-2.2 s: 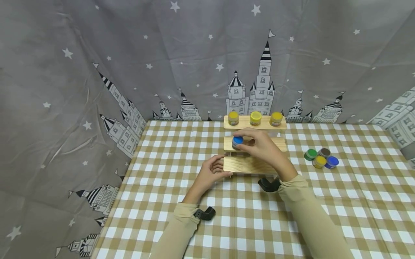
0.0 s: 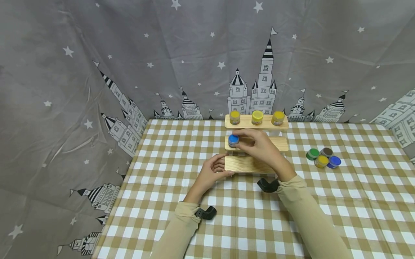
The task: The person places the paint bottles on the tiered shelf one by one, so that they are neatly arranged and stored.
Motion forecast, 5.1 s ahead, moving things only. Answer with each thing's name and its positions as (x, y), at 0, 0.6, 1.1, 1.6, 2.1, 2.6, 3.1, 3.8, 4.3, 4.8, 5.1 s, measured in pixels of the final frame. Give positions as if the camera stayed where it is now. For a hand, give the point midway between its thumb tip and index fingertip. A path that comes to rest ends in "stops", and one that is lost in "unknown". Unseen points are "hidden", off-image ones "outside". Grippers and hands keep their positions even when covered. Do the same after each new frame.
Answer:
right hand: (226, 140) (239, 142) (264, 144) (290, 148) (309, 155) (310, 158) (307, 161) stops

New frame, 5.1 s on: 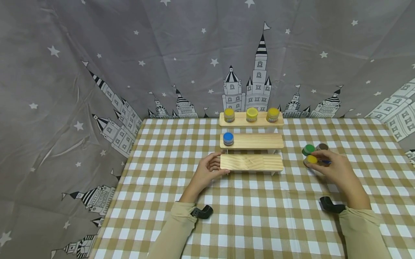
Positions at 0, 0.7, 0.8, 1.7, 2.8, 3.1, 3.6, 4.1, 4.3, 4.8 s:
yellow paint bottle: (311, 160) (310, 159) (309, 158) (303, 148) (266, 140) (257, 139) (250, 139) stops
right hand: (301, 159) (300, 157) (300, 157) (293, 146) (257, 138) (248, 138) (241, 138) stops

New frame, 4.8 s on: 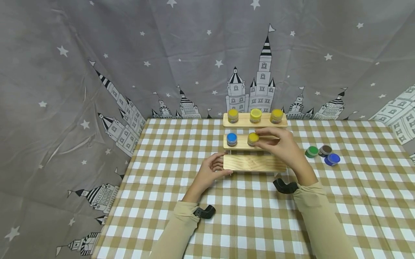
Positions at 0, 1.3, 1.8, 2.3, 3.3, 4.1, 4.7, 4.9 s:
dark blue paint bottle: (332, 160) (332, 160) (332, 160) (332, 160) (330, 163) (331, 163) (324, 159) (318, 156)
right hand: (247, 139) (308, 144) (324, 151) (324, 155) (320, 159) (321, 160) (316, 157) (310, 154)

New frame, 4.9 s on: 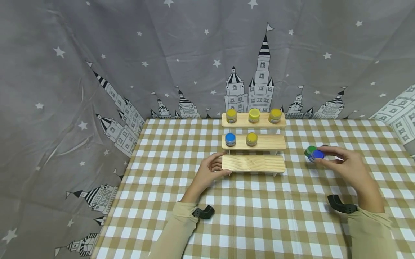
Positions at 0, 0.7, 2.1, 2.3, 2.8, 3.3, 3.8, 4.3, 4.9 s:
dark blue paint bottle: (316, 155) (293, 142) (273, 139) stops
right hand: (309, 154) (286, 141) (264, 136) (264, 137) (272, 137) (294, 141) (301, 147) (302, 151) (297, 152)

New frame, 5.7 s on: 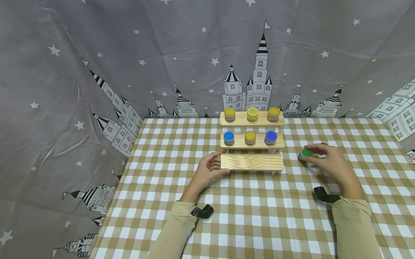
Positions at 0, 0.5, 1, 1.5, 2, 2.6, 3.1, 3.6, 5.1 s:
green paint bottle: (305, 155) (302, 152) (283, 156) (255, 161) (238, 160) (231, 161) stops
right hand: (294, 152) (293, 150) (273, 155) (245, 161) (227, 159) (221, 160) (221, 159) (225, 158) (309, 143)

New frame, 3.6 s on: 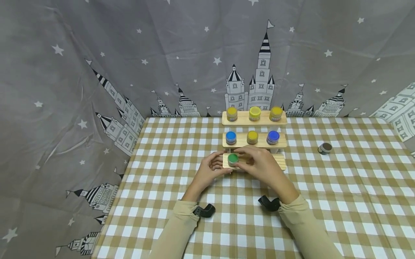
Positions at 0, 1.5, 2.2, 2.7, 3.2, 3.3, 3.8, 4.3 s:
brown paint bottle: (325, 148) (325, 148) (320, 151) (319, 152) (315, 153) (313, 153) (303, 152) (287, 156)
right hand: (227, 158) (312, 143) (310, 146) (309, 149) (306, 150) (305, 150) (295, 150) (278, 156)

